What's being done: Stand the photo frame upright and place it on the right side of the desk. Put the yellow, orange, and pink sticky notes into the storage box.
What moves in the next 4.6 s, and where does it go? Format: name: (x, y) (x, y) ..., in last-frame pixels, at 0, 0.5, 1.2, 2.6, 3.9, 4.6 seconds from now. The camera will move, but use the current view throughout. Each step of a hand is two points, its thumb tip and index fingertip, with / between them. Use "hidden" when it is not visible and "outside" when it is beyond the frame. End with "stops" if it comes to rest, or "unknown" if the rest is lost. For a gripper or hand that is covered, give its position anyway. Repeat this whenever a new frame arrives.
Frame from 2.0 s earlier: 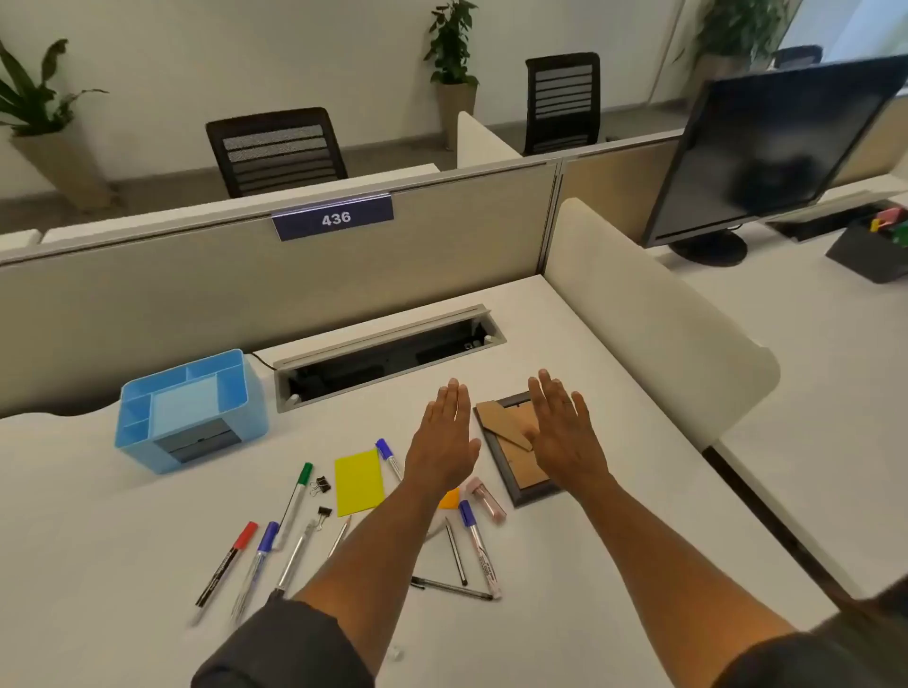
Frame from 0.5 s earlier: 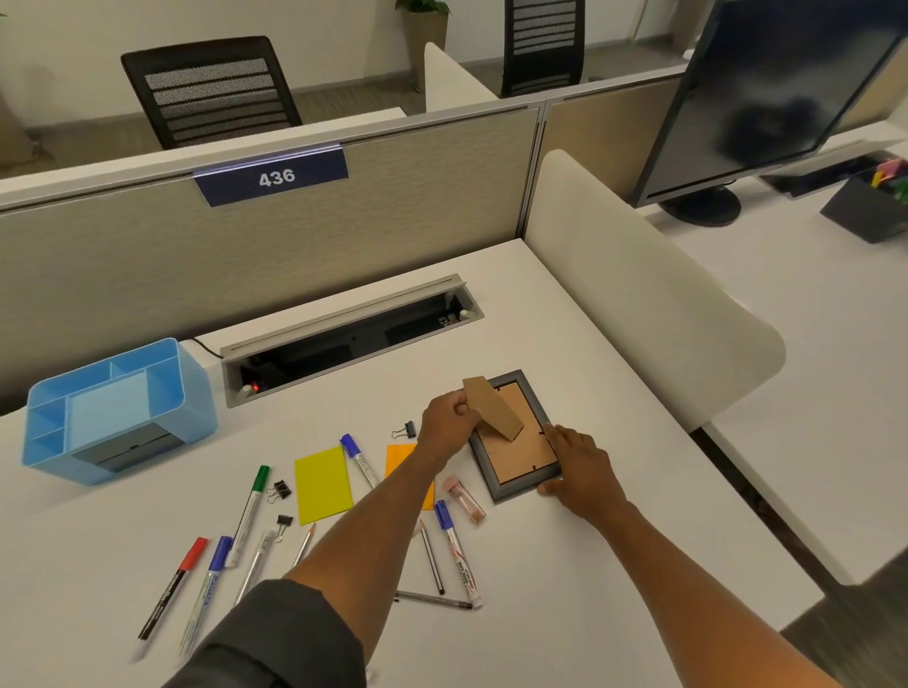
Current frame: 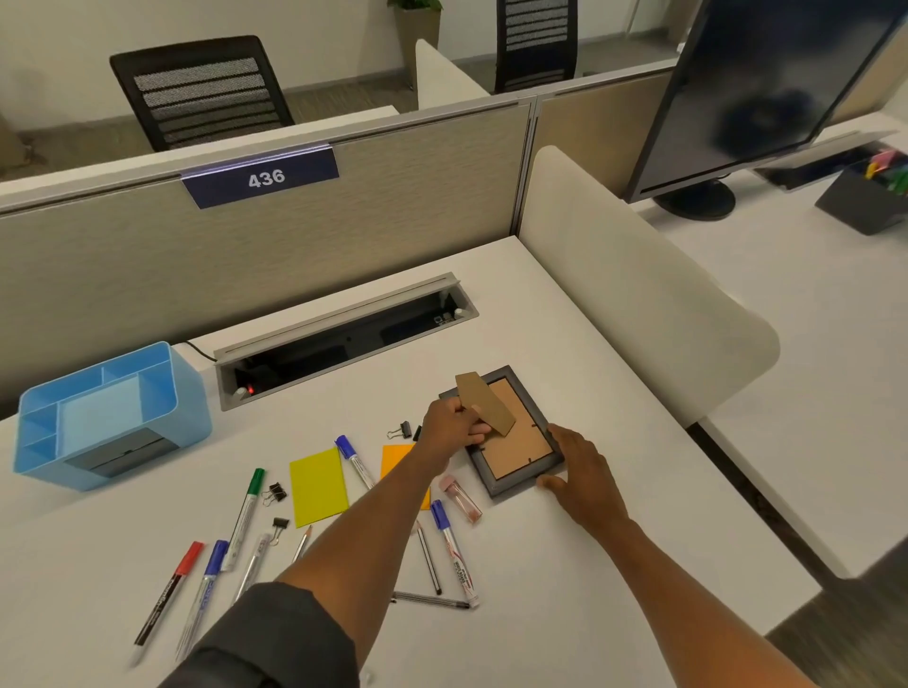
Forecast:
dark photo frame: (506, 433) (504, 398) (469, 345) (469, 332) (472, 322) (472, 322)
left hand: (476, 411)/(477, 407) (465, 367)/(471, 370) (421, 293)/(444, 328) (413, 305)/(443, 332) (415, 477)/(392, 443) (396, 458)/(384, 452)
right hand: (539, 479)/(552, 429) (549, 411)/(552, 387) (515, 316)/(509, 300) (497, 296)/(498, 256) (452, 461)/(453, 438) (456, 453)/(454, 438)

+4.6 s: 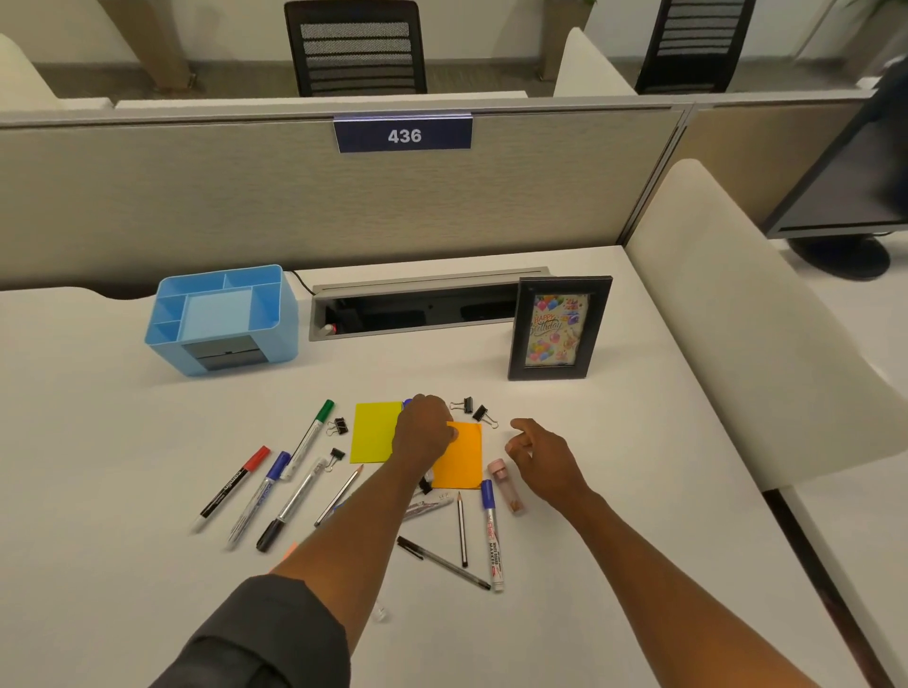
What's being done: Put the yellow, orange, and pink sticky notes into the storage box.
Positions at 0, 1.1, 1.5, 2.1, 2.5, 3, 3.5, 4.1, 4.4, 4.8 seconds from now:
orange sticky note pad: (458, 455) (405, 369) (322, 337) (252, 255) (236, 257) (251, 284) (264, 289) stops
left hand: (455, 429)/(444, 420) (372, 382)/(369, 380) (306, 373)/(303, 368) (249, 358)/(236, 311) (247, 365)/(234, 319) (251, 367)/(233, 322) (254, 368)/(233, 324) (280, 393)/(274, 363) (365, 434)/(366, 397) (382, 453)/(383, 395)
right hand: (514, 441)/(515, 427) (441, 386)/(437, 384) (351, 323)/(350, 315) (275, 239)/(269, 237) (245, 238)/(242, 242) (252, 258)/(255, 267) (263, 271)/(272, 267) (332, 300)/(341, 300) (408, 376)/(411, 370) (435, 422)/(436, 410)

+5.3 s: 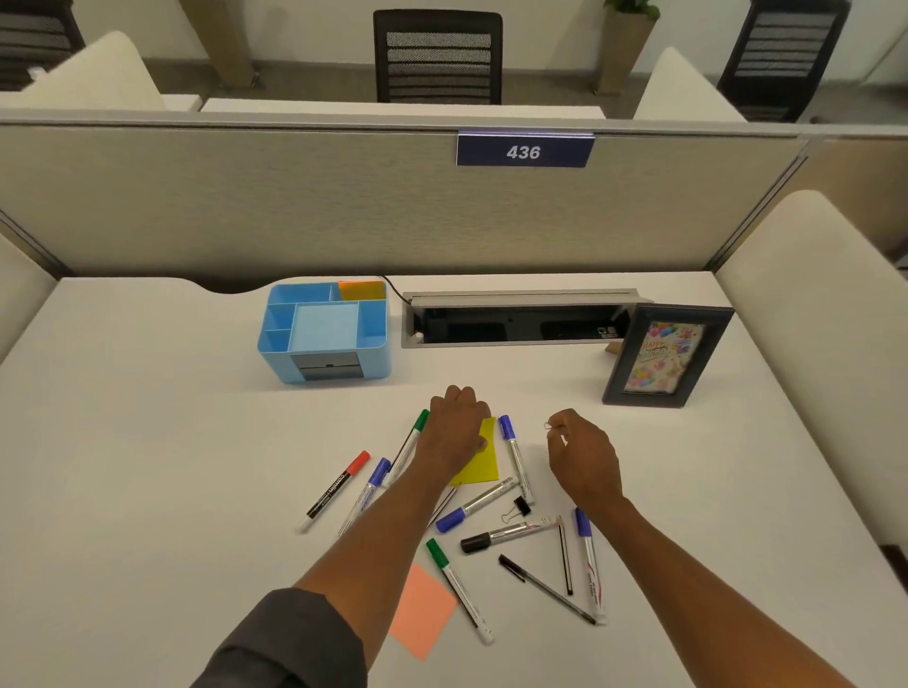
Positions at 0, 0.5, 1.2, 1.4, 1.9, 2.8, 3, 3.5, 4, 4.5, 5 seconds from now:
yellow sticky note pad: (480, 454) (477, 397) (387, 339) (382, 299) (348, 274) (358, 293) stops
pink sticky note pad: (420, 610) (420, 610) (420, 610) (420, 610) (420, 610) (420, 610) (420, 610) (420, 610) (420, 610) (422, 585) (412, 595)
left hand: (488, 435)/(486, 408) (466, 375)/(460, 370) (349, 327)/(352, 326) (340, 331)/(332, 319) (350, 367)/(338, 328) (354, 377)/(339, 334) (354, 378)/(339, 334) (354, 383)/(343, 338) (405, 540)/(401, 513) (413, 642)/(421, 559) (401, 623)/(405, 606)
right hand: (558, 429)/(553, 426) (514, 409)/(518, 392) (421, 338)/(420, 324) (416, 292)/(407, 280) (363, 250)/(356, 254) (371, 282)/(370, 276) (371, 285)/(374, 265) (421, 344)/(428, 312) (470, 504)/(466, 466) (478, 558)/(471, 518) (471, 568)/(464, 526)

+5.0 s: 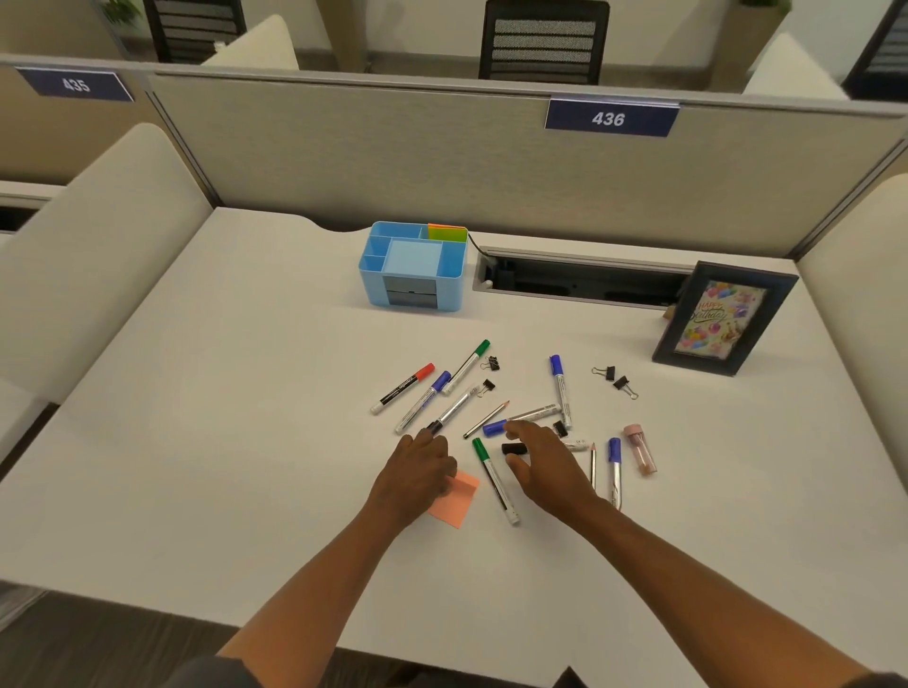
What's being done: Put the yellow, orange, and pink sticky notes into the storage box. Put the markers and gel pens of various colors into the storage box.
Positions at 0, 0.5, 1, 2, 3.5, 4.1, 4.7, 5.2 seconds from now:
pink sticky note pad: (453, 498) (444, 463) (448, 403) (461, 215) (451, 244) stops
blue-capped marker: (423, 401) (423, 401) (423, 401) (423, 401) (423, 401) (423, 401) (436, 384) (436, 373)
left hand: (445, 490)/(450, 479) (443, 452)/(434, 456) (431, 391)/(426, 368) (421, 296)/(416, 252) (426, 300)/(417, 257) (438, 314)/(439, 273) (434, 390)/(433, 365) (433, 380)/(431, 364)
right hand: (509, 456)/(508, 425) (467, 457)/(474, 433) (467, 385)/(460, 374) (467, 188)/(464, 187) (456, 227)/(457, 219) (509, 266)/(508, 261) (528, 360)/(521, 356) (497, 348)/(494, 344)

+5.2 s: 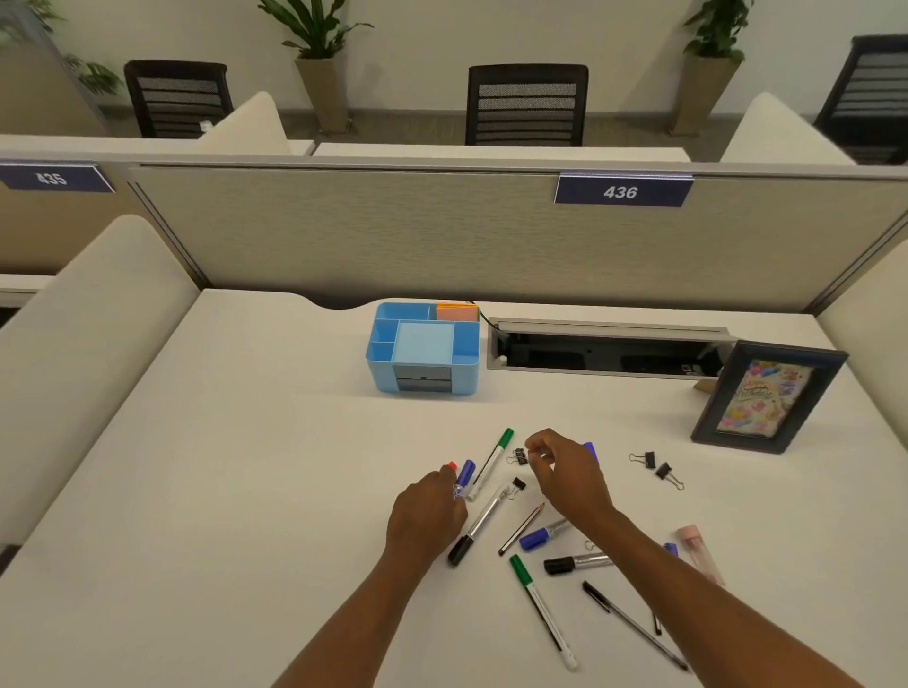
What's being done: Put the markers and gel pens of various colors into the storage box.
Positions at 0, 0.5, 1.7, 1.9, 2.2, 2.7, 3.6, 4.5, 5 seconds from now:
blue-capped marker: (463, 481) (460, 418) (428, 294) (426, 297) stops
blue-capped marker: (548, 532) (548, 532) (548, 532) (548, 532) (548, 532) (548, 532) (573, 519) (538, 432) (472, 371)
left hand: (461, 492)/(456, 470) (458, 426)/(454, 408) (423, 381)/(416, 346) (423, 381)/(416, 345) (423, 383)/(416, 346) (424, 386)/(418, 347) (566, 525)/(552, 510) (542, 428)/(535, 435) (464, 361)/(464, 366)
right hand: (531, 450)/(526, 445) (478, 398)/(473, 392) (436, 269)/(440, 268) (426, 279)/(431, 278) (425, 291)/(428, 288) (446, 289)/(449, 282) (622, 454)/(617, 447) (577, 459)/(570, 453) (511, 376)/(508, 368)

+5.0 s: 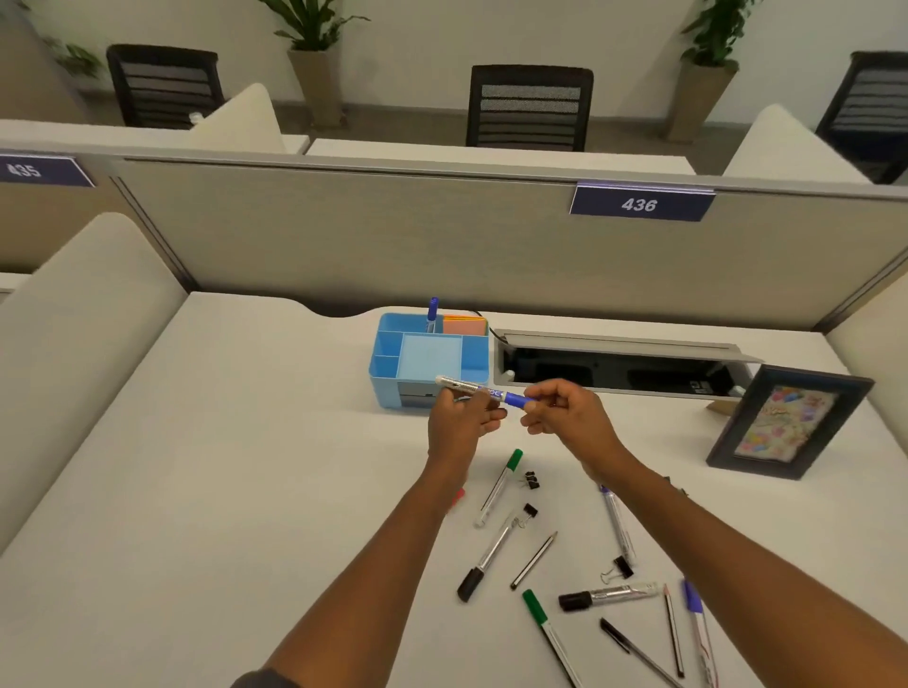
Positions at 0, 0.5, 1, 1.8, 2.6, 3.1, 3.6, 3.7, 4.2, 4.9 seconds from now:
blue-capped marker: (485, 393) (448, 295) (434, 313) (388, 322) stops
blue-capped marker: (619, 525) (619, 525) (619, 525) (619, 525) (619, 525) (614, 512) (615, 495) (618, 488) (577, 434) (443, 301)
left hand: (478, 383)/(477, 387) (447, 399)/(432, 364) (440, 399)/(429, 361) (441, 402)/(428, 361) (515, 444)/(516, 419) (632, 523)/(603, 527) (630, 520)/(609, 519) (627, 515)/(609, 517) (575, 449)/(561, 446) (442, 413)/(426, 366)
right hand: (529, 400)/(525, 391) (468, 280)/(466, 273) (435, 301)/(438, 296) (452, 315)/(451, 312) (610, 411)/(608, 411) (661, 526)/(649, 523) (657, 516)/(647, 509) (652, 502)/(645, 494) (590, 413)/(594, 399) (458, 281)/(459, 272)

